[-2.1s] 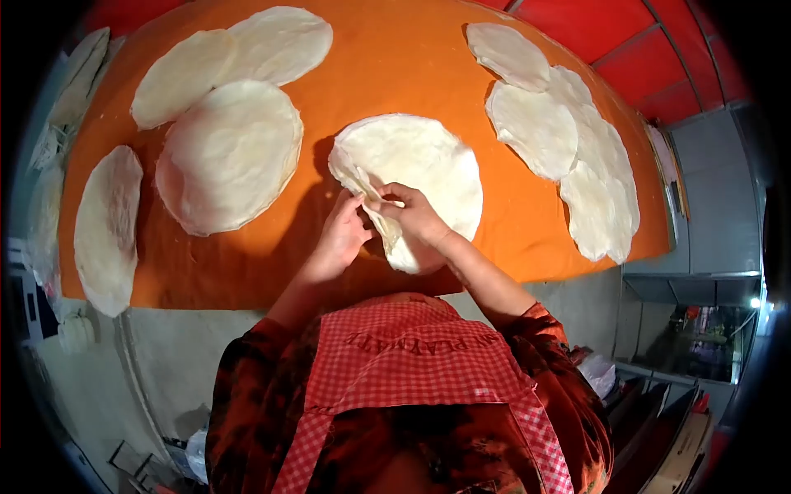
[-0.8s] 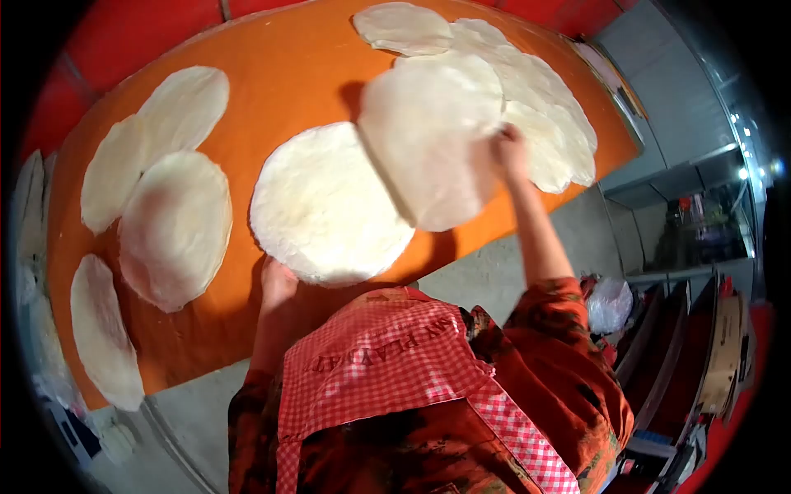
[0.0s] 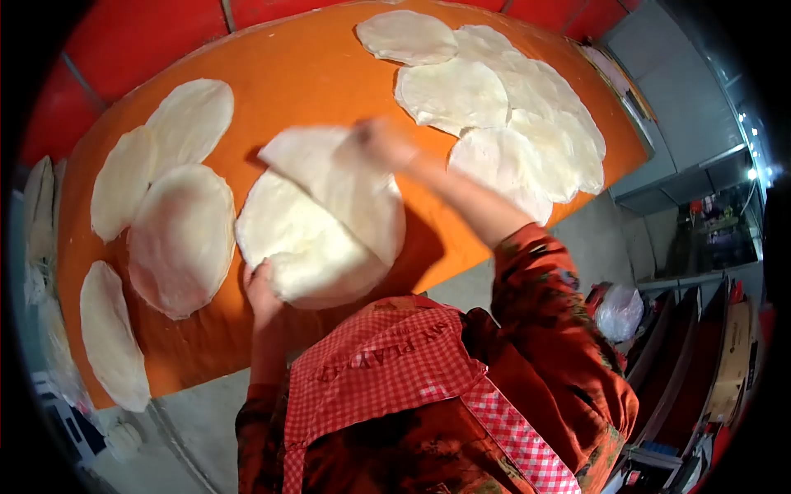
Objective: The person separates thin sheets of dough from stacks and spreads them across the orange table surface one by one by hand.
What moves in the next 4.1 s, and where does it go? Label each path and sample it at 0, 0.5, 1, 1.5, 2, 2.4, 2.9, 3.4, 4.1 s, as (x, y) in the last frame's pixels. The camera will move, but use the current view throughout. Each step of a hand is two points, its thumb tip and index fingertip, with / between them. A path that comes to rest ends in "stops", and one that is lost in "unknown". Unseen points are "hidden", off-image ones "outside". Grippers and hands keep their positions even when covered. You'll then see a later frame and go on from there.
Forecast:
stack of thin dough sheets: (315, 235) (304, 229) (300, 225) (307, 214) (304, 233) (295, 215) (301, 227) (303, 224) (270, 205)
thin round dough sheet: (340, 179) (409, 145) stops
thin round dough sheet: hidden (299, 228) (289, 227) (306, 207) (317, 163) (286, 210) (290, 204) (376, 72) (357, 73)
thin round dough sheet: hidden hidden hidden hidden hidden hidden hidden (306, 228) (272, 204)
left hand: (267, 260)/(265, 251) (247, 267)/(263, 246) (276, 262)/(270, 240) (275, 266)/(263, 243) (265, 280)/(263, 265) (267, 274)/(270, 258) (276, 273)/(272, 264) (270, 287)/(267, 278) (205, 235)/(215, 219)
right hand: (362, 145)/(357, 137) (359, 195)/(354, 178) (297, 274)/(288, 258) (291, 239)/(281, 243) (298, 144)/(289, 144) (285, 272)/(281, 269) (287, 221)/(285, 220) (423, 24)/(427, 15) (338, 170)/(333, 157)

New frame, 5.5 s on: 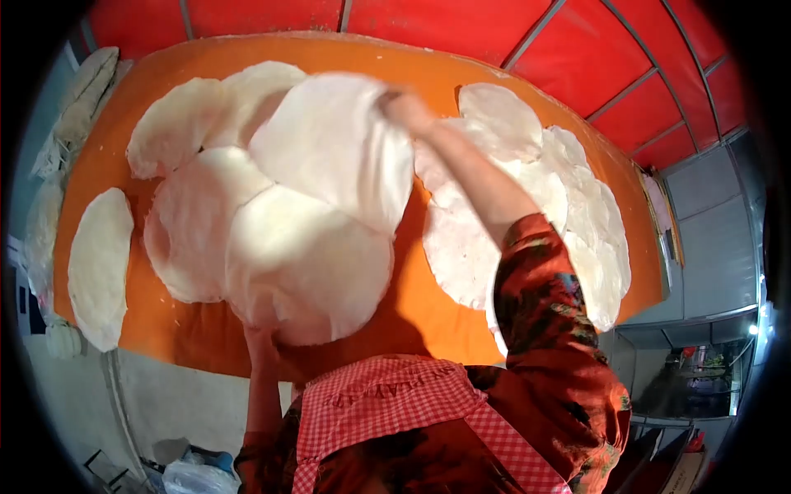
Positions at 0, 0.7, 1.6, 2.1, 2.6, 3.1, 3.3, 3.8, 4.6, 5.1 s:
stack of thin dough sheets: (309, 262) (308, 260) (306, 265) (311, 248) (313, 248) (268, 287) (267, 289) (280, 311) (390, 210) (383, 204)
thin round dough sheet: (336, 148) (434, 103) (434, 103) hidden hidden hidden hidden hidden hidden hidden
thin round dough sheet: (309, 259) (309, 257) (440, 141) (454, 146) stops
thin round dough sheet: hidden hidden (307, 262) (311, 246) (316, 246) (428, 298) (430, 303) (434, 292) stops
left hand: (274, 323)/(258, 300) (234, 307)/(251, 288) (239, 302)/(246, 287) (251, 298)/(269, 282) (263, 304)/(259, 285) (195, 306)/(203, 300) (200, 312)/(208, 303) (223, 345)/(228, 331) (342, 310)/(340, 294) (275, 337)/(271, 330)
right hand: (381, 107)/(378, 109) (394, 206)/(390, 204) (483, 174)/(475, 166) (315, 309)/(310, 288) (302, 288)/(300, 286) (485, 333)/(481, 334) (491, 339)/(489, 341) (325, 413)/(324, 378) (446, 256)/(450, 253) (431, 250)/(436, 246)

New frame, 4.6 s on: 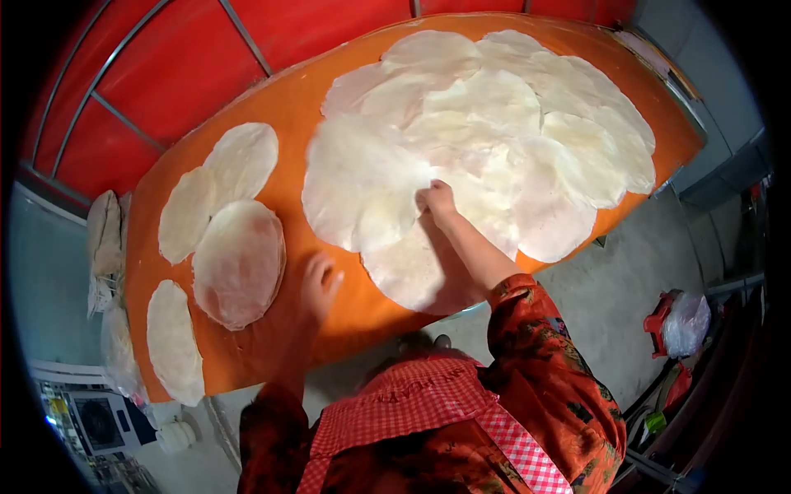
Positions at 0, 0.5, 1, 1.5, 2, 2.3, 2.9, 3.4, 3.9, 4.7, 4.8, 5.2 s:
small stack of dough sheets: (241, 163) (241, 163) (233, 165) (208, 155) (200, 264) (204, 267) (207, 267) (228, 266) (208, 264) (222, 256) (205, 262) (242, 185)
thin round dough sheet: hidden hidden hidden hidden (211, 260) (214, 262) (216, 263) (230, 149) (289, 126) stops
left hand: (336, 277)/(329, 264) (302, 325)/(298, 320) (247, 336)/(243, 335) (243, 334)/(239, 332) (172, 306)/(191, 282) (174, 306)/(192, 280) (200, 306)/(200, 290) (210, 312)/(212, 305) (193, 301)/(194, 291) (198, 304)/(198, 293) (195, 307)/(194, 297) (199, 334)/(198, 329)
right hand: (417, 192)/(418, 187) (397, 193)/(400, 188) (258, 171)/(264, 174) (192, 130)/(193, 124) (205, 305)/(203, 290) (213, 302)/(212, 287) (213, 289)/(210, 285) (233, 125)/(238, 125) (214, 284)/(206, 269) (216, 292)/(208, 280) (203, 268)/(204, 260) (271, 174)/(276, 171)

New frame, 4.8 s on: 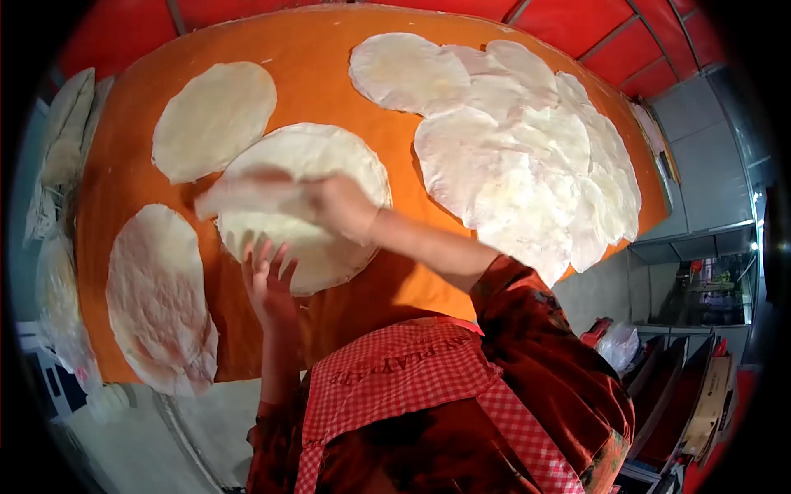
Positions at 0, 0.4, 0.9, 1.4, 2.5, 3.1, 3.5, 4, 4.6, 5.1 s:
small stack of dough sheets: (272, 193) (382, 110) (374, 143) stops
thick stack of round dough sheets: (304, 210) (304, 210) (298, 209) (318, 276) (138, 403) (106, 303) (150, 283) (140, 297) stops
wrinkled stack of dough sheets: (161, 298) (161, 298) (161, 298) (161, 298) (161, 298) (241, 249) (323, 249) (317, 254) (165, 292) (173, 306)
dough sheet with browned patch: hidden hidden hidden hidden hidden hidden hidden hidden (105, 369) (119, 355)
left hand: (263, 264)/(252, 246) (243, 304)/(232, 295) (252, 315)/(242, 308) (244, 352)/(237, 345) (136, 421)/(138, 407) (130, 380)/(134, 374) (119, 334)/(123, 328) (112, 354)/(113, 348) (127, 358)/(138, 323) (134, 387)/(142, 355)
right hand: (306, 206)/(308, 193) (461, 126)/(456, 123) (363, 233)/(354, 230) (360, 292)/(355, 263) (203, 302)/(210, 297) (280, 237)/(284, 220) (393, 268)/(392, 263) (382, 264)/(381, 246) (153, 379)/(127, 364) (203, 364)/(180, 337)

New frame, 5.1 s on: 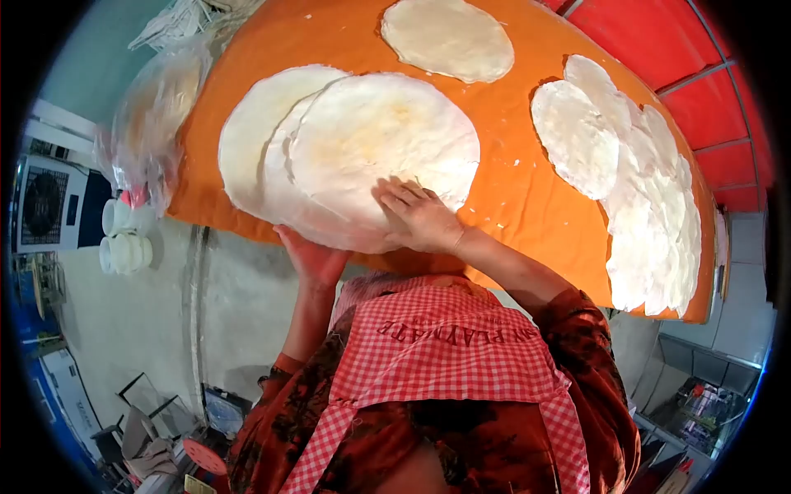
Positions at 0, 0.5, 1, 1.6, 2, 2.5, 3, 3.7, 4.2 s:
wrinkled stack of dough sheets: (371, 161) (362, 163) (370, 160) (372, 157) (374, 157) (354, 176) (362, 172) (365, 160) (361, 160)
dough sheet with browned patch: (383, 148) (372, 143) (381, 143) (379, 139) (381, 142) (391, 109) (571, 206) (587, 221) (587, 221)
thin round dough sheet: hidden hidden hidden hidden hidden (352, 174) (362, 169) (366, 155) (363, 151)
left hand: (282, 216)/(320, 185) (325, 227)/(327, 205) (334, 220)/(327, 202) (336, 220)/(328, 214) (337, 221)/(341, 209) (329, 225)/(326, 216) (317, 228)/(320, 213) (343, 215)/(350, 195) (345, 213)/(345, 192)
right hand: (393, 230)/(385, 191) (377, 197)/(383, 190) (388, 222)/(387, 207) (395, 222)/(382, 196) (363, 214)/(364, 170) (472, 132)/(466, 121) (603, 275)/(604, 275) (371, 214)/(371, 191) (366, 217)/(370, 188)

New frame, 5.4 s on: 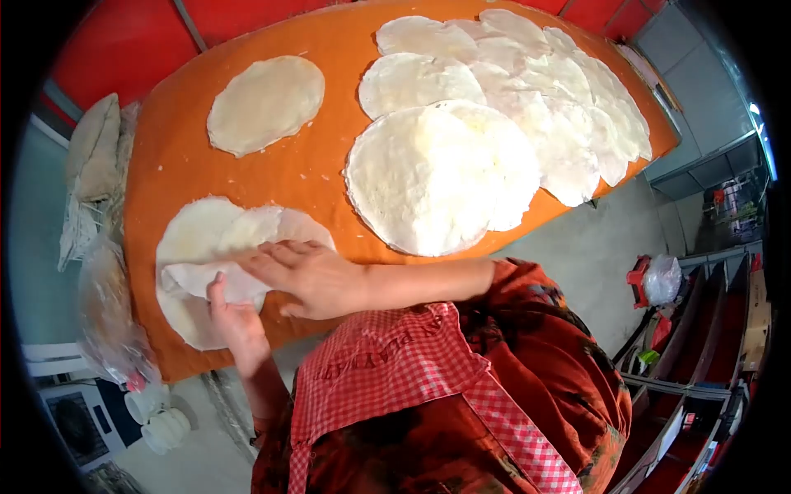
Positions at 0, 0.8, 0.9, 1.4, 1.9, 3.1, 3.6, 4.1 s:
wrinkled stack of dough sheets: (253, 253) (364, 37) (366, 50) (366, 50) (366, 50) (366, 50) hidden hidden
yellowish stack of dough sheets: (266, 105) (266, 105) (266, 105) (264, 107) (180, 105) (268, 226) (272, 225) (246, 211)
thin round dough sheet: hidden hidden hidden hidden hidden (201, 147) (349, 45) (287, 78)
left hand: (214, 279)/(215, 268) (288, 257)/(283, 255) (292, 257)/(286, 256) (289, 259)/(283, 254) (223, 249)/(236, 233) (246, 280)/(246, 271) (246, 291)/(246, 280) (222, 261)/(223, 245)
right hand: (287, 300)/(264, 262) (407, 56)/(407, 54) (401, 75)/(402, 73) (298, 91)/(302, 93) (182, 126)/(163, 126) (250, 118)/(242, 124) (398, 68)/(398, 66) (247, 245)/(240, 235)

